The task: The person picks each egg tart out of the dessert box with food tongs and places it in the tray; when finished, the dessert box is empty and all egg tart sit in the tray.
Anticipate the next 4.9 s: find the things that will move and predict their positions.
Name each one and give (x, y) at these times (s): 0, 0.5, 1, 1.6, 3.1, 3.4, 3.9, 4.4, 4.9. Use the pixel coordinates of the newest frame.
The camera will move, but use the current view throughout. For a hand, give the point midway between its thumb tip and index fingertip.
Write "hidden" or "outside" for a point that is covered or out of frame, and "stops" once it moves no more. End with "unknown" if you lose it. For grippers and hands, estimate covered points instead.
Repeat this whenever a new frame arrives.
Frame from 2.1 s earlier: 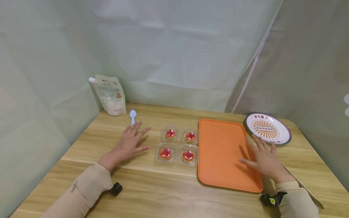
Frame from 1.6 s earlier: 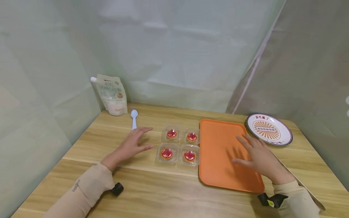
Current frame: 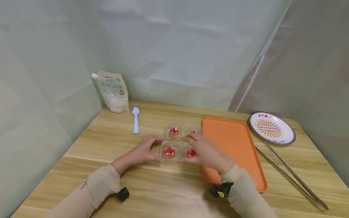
clear plastic dessert box lid: (170, 151) (170, 151) (170, 151) (170, 151) (174, 146) (177, 146) (181, 151) (186, 154) (183, 159)
left hand: (157, 151) (157, 152) (157, 153) (157, 153) (160, 149) (164, 150) (172, 154) (176, 153) (175, 159)
right hand: (175, 151) (165, 149) (163, 150) (161, 152) (161, 147) (164, 146) (175, 148) (179, 151) (181, 157)

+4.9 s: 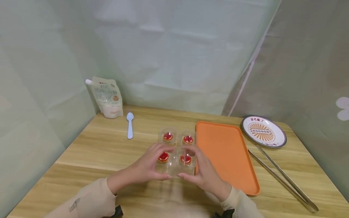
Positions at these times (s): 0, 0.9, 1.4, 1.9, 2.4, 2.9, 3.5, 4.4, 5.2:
clear plastic dessert box lid: (176, 163) (161, 182) (159, 182) stops
left hand: (168, 163) (152, 182) (150, 182) (151, 181) (154, 170) (162, 159) (173, 156) stops
right hand: (174, 161) (162, 182) (161, 184) (162, 184) (167, 179) (175, 163) (178, 156) stops

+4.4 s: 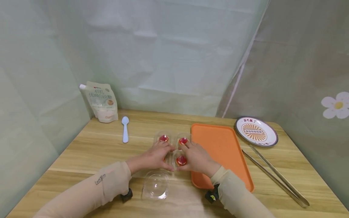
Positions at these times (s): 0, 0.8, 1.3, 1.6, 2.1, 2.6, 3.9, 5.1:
clear plastic dessert box lid: (182, 159) (182, 160) (184, 158) (184, 158) (185, 161) (190, 165) (185, 186) (181, 187)
left hand: (169, 161) (169, 161) (169, 160) (169, 158) (176, 165) (180, 169) (173, 186) (169, 187)
right hand: (172, 160) (172, 158) (174, 157) (177, 157) (183, 159) (188, 165) (186, 186) (182, 187)

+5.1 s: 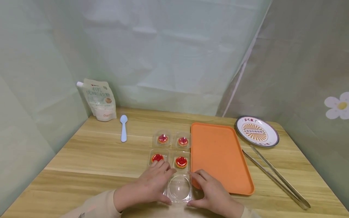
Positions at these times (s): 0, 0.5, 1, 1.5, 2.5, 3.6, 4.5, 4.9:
clear plastic dessert box lid: (162, 138) (162, 138) (162, 138) (162, 138) (162, 138) (161, 137) (161, 132) (164, 126)
left hand: (168, 188) (164, 179) (158, 158) (153, 140) stops
right hand: (181, 188) (185, 179) (182, 162) (169, 144) (157, 136) (152, 139) (152, 132) (156, 127)

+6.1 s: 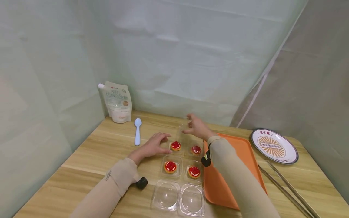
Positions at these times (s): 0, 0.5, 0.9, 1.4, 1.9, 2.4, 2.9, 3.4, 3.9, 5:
clear plastic dessert box lid: (182, 125) (180, 128) (180, 130) stops
left hand: (165, 144) (165, 144) (165, 144) (165, 145) (165, 145) (165, 144) (169, 142) (178, 144) (184, 147) (184, 149)
right hand: (178, 124) (178, 128) (179, 131) (177, 132) (176, 133) (178, 132) (179, 132) (185, 135) (189, 145) (186, 146)

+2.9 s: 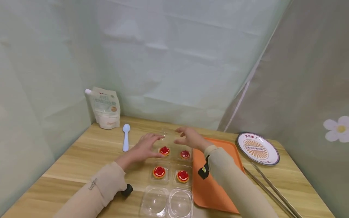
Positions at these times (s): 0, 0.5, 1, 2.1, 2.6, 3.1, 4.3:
clear plastic dessert box lid: (185, 154) (185, 154) (185, 154) (185, 152) (186, 150) (189, 144) (192, 132)
left hand: (158, 147) (167, 148) (173, 152) stops
right hand: (168, 136) (174, 139) (178, 149) (175, 150) (178, 148) (184, 143) (186, 132)

